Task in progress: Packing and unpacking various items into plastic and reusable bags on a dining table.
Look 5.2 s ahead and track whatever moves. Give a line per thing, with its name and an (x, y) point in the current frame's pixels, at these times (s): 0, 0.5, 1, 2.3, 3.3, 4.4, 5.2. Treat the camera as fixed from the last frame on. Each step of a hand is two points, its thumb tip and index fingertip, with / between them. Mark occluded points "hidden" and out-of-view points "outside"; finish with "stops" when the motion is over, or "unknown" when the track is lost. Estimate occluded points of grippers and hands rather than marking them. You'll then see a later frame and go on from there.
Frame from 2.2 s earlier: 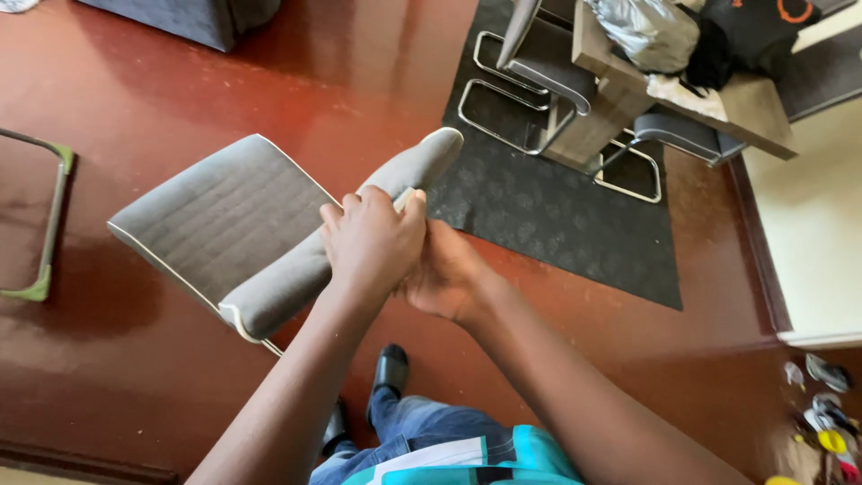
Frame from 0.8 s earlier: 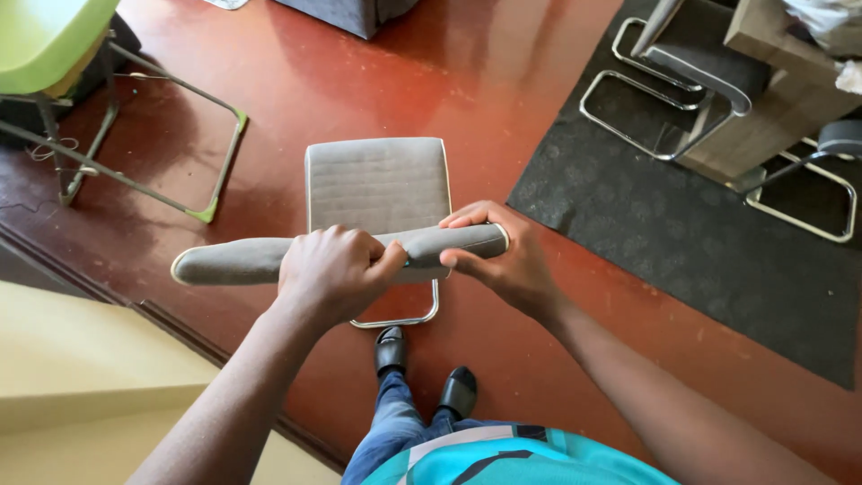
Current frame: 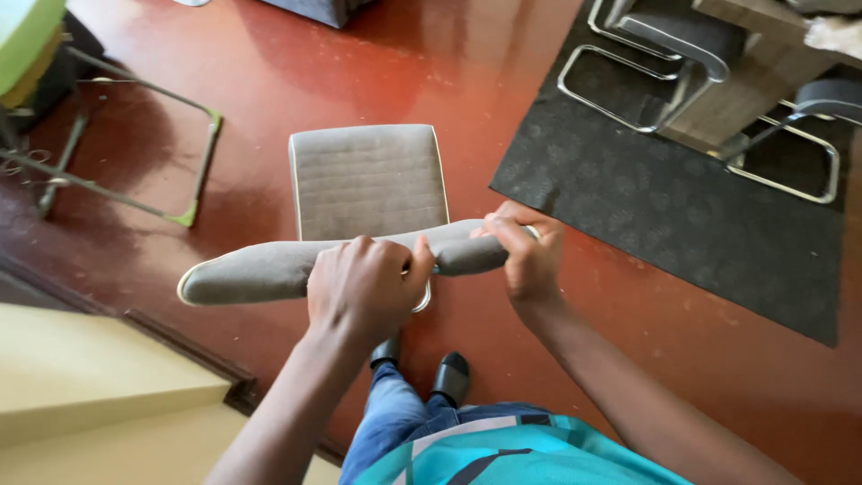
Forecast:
grey padded dining chair with chrome frame: (370, 232) (538, 149) (702, 108) outside outside outside outside
left hand: (422, 242)/(396, 281) (586, 185)/(543, 228) (735, 164)/(675, 191) outside outside outside outside
right hand: (495, 219)/(484, 238) (678, 176)/(665, 204) (838, 173)/(804, 186) outside outside outside outside

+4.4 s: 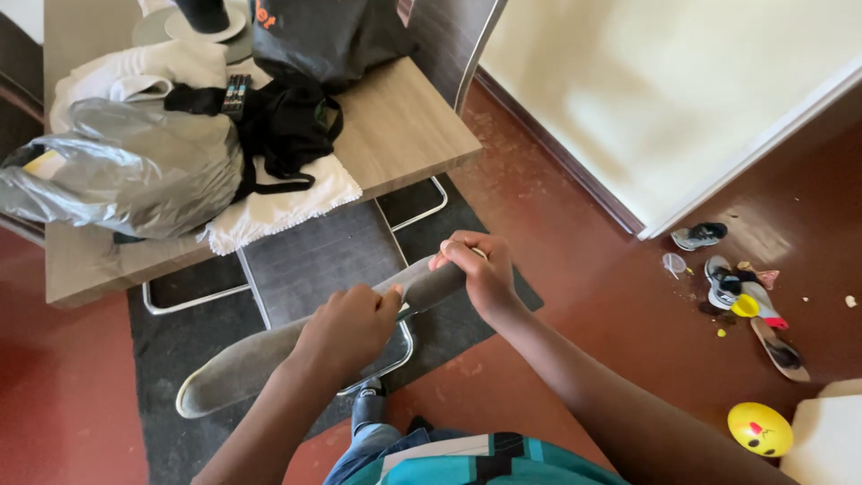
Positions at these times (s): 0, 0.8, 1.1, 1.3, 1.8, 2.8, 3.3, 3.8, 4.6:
grey padded dining chair with chrome frame: (333, 290) (311, 299) (297, 305) (289, 310) (265, 325) (261, 323) (292, 310) (338, 328) (360, 367)
left hand: (398, 289)/(378, 319) (392, 277)/(381, 312) (383, 277)/(375, 304) (385, 278)/(379, 303) (386, 287)/(389, 303) (381, 285)/(385, 299) (374, 259)/(369, 282) (380, 267)/(369, 284) (334, 236)/(372, 237)
right hand: (450, 247)/(445, 270) (425, 236)/(438, 255) (386, 259)/(408, 263) (376, 250)/(402, 264) (376, 247)/(399, 265) (380, 240)/(400, 262) (386, 237)/(406, 258) (389, 257)/(414, 275) (358, 317)/(318, 301)

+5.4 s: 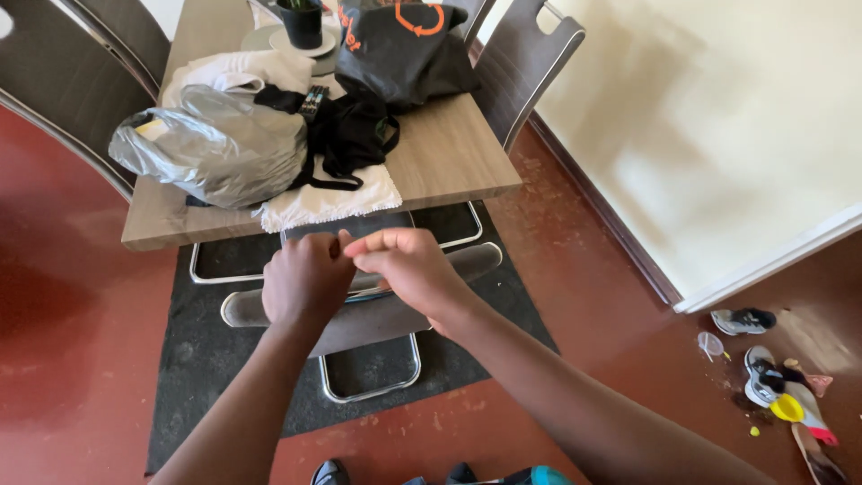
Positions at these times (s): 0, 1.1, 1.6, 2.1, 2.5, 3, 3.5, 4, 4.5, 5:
grey padded dining chair with chrome frame: (358, 296) (331, 305) (261, 340) hidden hidden hidden hidden hidden hidden hidden
left hand: (348, 235)/(335, 265) (330, 241)/(325, 258) (160, 256)/(176, 310) outside unknown
right hand: (366, 257)/(349, 251) (373, 259)/(369, 267) (177, 270)/(159, 309) outside unknown

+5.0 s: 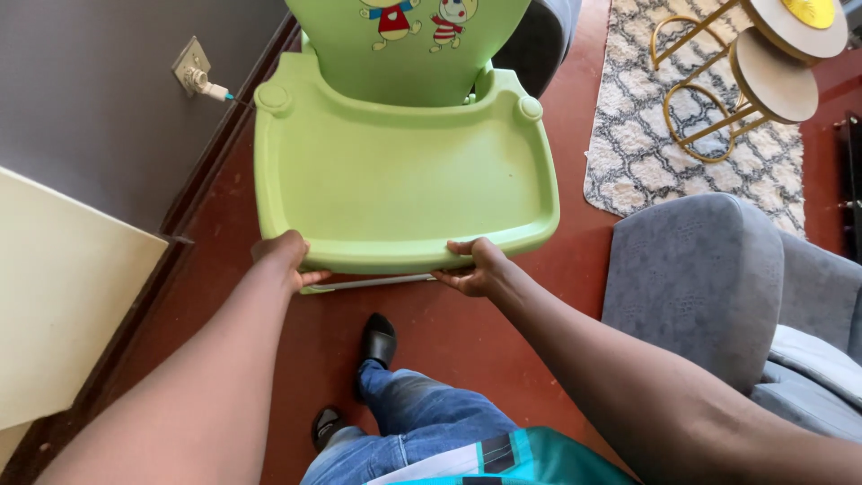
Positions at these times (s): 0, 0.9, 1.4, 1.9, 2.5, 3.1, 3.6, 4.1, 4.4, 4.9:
green baby high chair with tray: (401, 119) (373, 232) (325, 276) (278, 266) (257, 225) (259, 221) stops
left hand: (302, 248)/(296, 240) (286, 432)/(285, 407) outside/(295, 468) (310, 454)/(298, 442) (325, 391)/(322, 388) (338, 383)/(335, 377) (371, 354)/(367, 357) (444, 216)/(437, 214) (438, 103)/(437, 108) (374, 64)/(370, 75)
right hand: (450, 242)/(444, 246) (445, 381)/(440, 379) (443, 391)/(440, 390) (427, 333)/(429, 335) (412, 262)/(412, 264) (414, 251)/(417, 257) (428, 250)/(429, 261) (487, 164)/(474, 173) (484, 90)/(475, 97) (404, 39)/(402, 48)

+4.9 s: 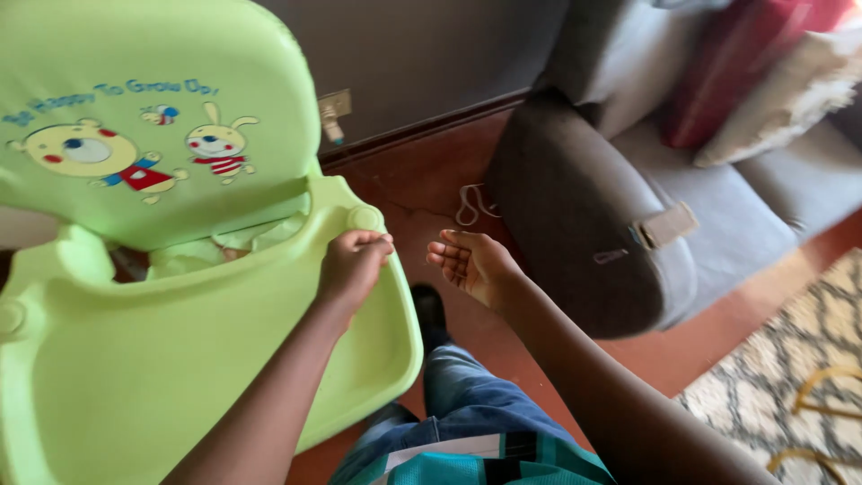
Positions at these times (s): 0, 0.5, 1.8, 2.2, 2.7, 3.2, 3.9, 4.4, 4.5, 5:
green baby high chair with tray: (189, 276) (207, 272) (229, 226) (282, 248) (282, 248) hidden hidden hidden hidden hidden
left hand: (387, 240)/(387, 241) (376, 253)/(346, 201) (386, 229)/(372, 191) (497, 200)/(493, 198) (730, 356)/(707, 388) (843, 467)/outside outside outside outside outside
right hand: (450, 233)/(444, 237) (366, 202)/(358, 208) (442, 180)/(412, 196) (569, 229)/(533, 227) (803, 404)/(743, 377) outside outside outside outside outside

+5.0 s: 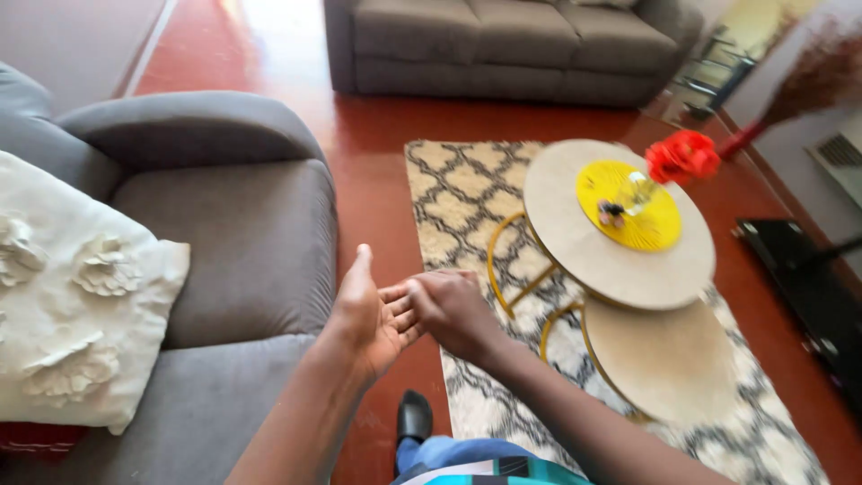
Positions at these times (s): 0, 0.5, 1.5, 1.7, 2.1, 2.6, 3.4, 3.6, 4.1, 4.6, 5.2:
left hand: (364, 242)/(431, 273) (324, 106)/(365, 143) outside outside outside outside outside outside outside outside outside
right hand: (415, 273)/(415, 289) (373, 73)/(357, 105) outside outside outside outside outside outside outside outside outside

